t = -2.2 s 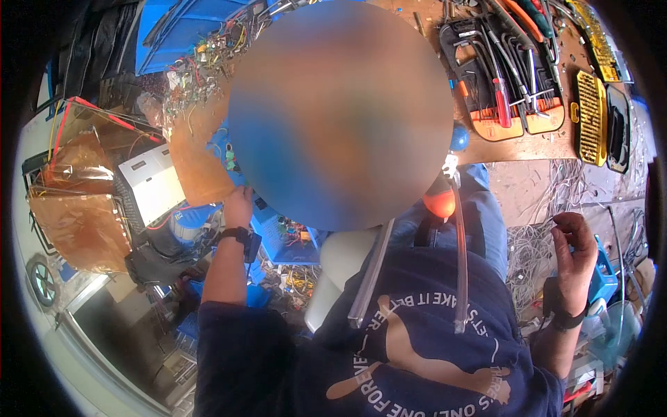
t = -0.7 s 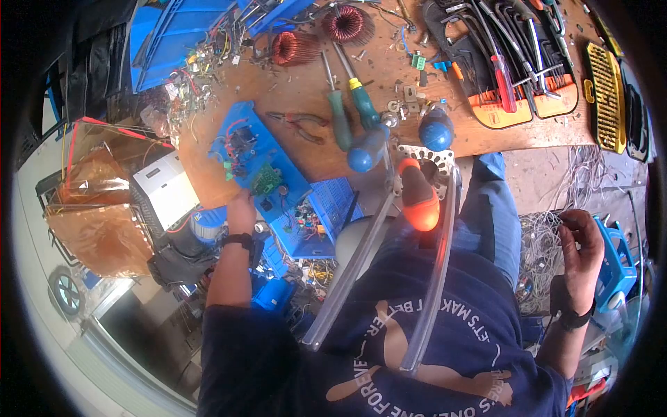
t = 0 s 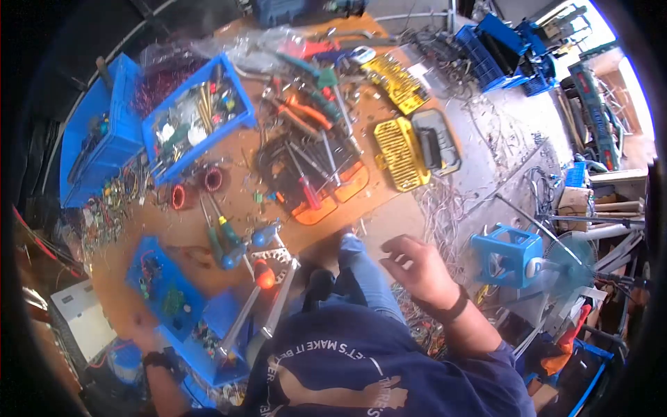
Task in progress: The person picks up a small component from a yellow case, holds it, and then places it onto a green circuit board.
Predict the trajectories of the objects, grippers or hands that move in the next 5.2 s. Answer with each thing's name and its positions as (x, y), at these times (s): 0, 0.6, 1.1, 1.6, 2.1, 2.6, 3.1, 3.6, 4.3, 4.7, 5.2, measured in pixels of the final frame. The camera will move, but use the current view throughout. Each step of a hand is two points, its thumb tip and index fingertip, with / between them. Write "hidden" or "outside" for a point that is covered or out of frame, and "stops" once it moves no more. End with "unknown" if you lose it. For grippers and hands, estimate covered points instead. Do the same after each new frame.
small chrome socket: hidden (374, 166) (468, 84) (450, 80) (441, 78) hidden hidden hidden hidden hidden hidden
left hand: (141, 317)/(135, 312) (345, 187)/(348, 175) (456, 78)/(456, 94) (458, 92)/(451, 101) (285, 222)/(267, 184) (204, 391)/(195, 384) (208, 403)/(201, 402) (208, 395)/(201, 394) (211, 390)/(205, 390) (214, 391)/(209, 391) (219, 395)/(214, 394)
right hand: (388, 262)/(389, 247) (416, 185)/(425, 120) (477, 88)/(476, 66) (462, 96)/(463, 74) (445, 79)/(443, 77) (413, 65)/(412, 71) (407, 71)/(409, 74) (409, 68)/(411, 72) (404, 73)/(407, 74) (401, 68)/(404, 65) (402, 64)/(403, 63)

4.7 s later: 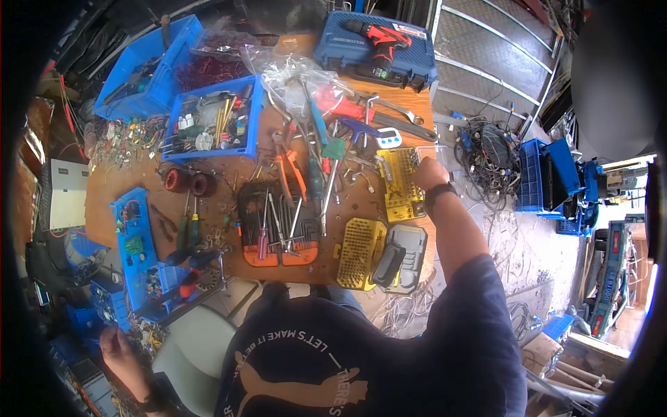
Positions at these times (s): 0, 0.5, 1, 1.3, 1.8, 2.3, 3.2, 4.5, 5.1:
small chrome socket: hidden hidden (389, 188) (235, 302) (94, 353) (80, 277) (124, 249) hidden hidden
thin pale stick: hidden (115, 341) (125, 347) (137, 354) (85, 355) (115, 303) hidden hidden hidden
left hand: (118, 333)/(116, 331) (119, 337)/(118, 334) (111, 330)/(110, 324) (160, 358)/(147, 337) (89, 357)/(77, 352) (82, 280)/(78, 276) (123, 251)/(122, 248) stops
right hand: (416, 172)/(423, 169) (419, 169)/(423, 167) (381, 200)/(385, 181) (240, 312)/(228, 296) (102, 347)/(96, 334) (109, 320)/(120, 305) (157, 321)/(174, 312) (202, 330)/(215, 321) (212, 330)/(223, 321)

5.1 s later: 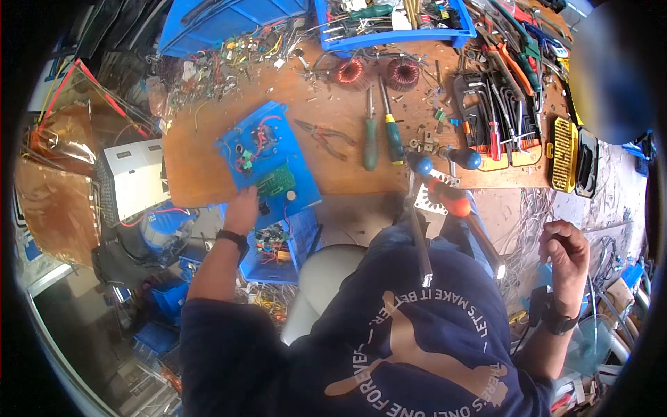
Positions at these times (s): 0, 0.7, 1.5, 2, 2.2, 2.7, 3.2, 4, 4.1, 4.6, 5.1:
left hand: (254, 197)/(252, 195) (257, 196)/(252, 193) (228, 178)/(228, 177) unknown
right hand: (549, 244)/(547, 229) (547, 242)/(545, 230) (552, 236)/(553, 216) unknown

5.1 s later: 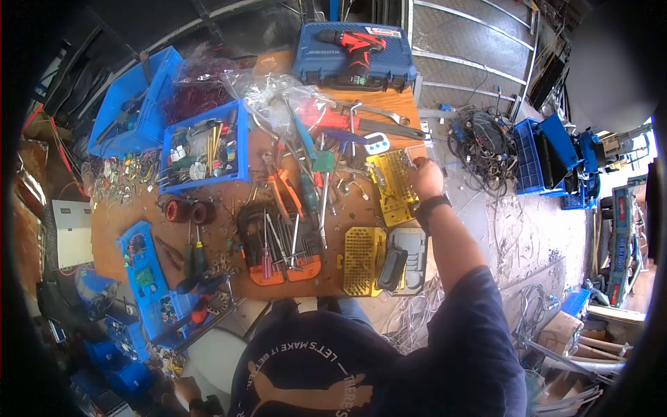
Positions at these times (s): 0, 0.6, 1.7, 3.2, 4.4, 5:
small chrome socket: hidden hidden hidden (98, 321) (134, 284) (133, 282)
left hand: (189, 379)/(190, 384) (196, 389)/(194, 388) (205, 382)/(204, 386) (105, 336)/(100, 334) (136, 284)/(133, 281) (134, 282)/(133, 279)
right hand: (411, 169)/(412, 168) (409, 162)/(410, 164) (416, 160)/(419, 162) (108, 335)/(107, 324) (209, 353)/(212, 344) (222, 360)/(224, 350)

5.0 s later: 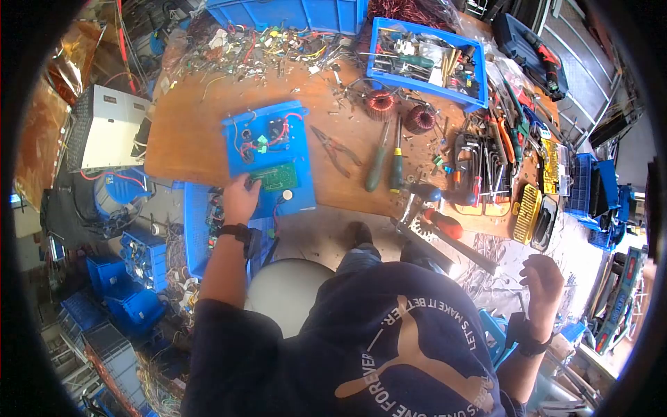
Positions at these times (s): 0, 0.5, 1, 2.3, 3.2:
left hand: (256, 181)/(249, 178) (255, 180)/(247, 183) (252, 184)/(248, 181) (252, 185)/(250, 179) (238, 184)/(238, 178)
right hand: (529, 272)/(531, 260) (527, 273)/(529, 261) (526, 272)/(527, 262) (508, 281)/(509, 274) (503, 287)/(504, 281)

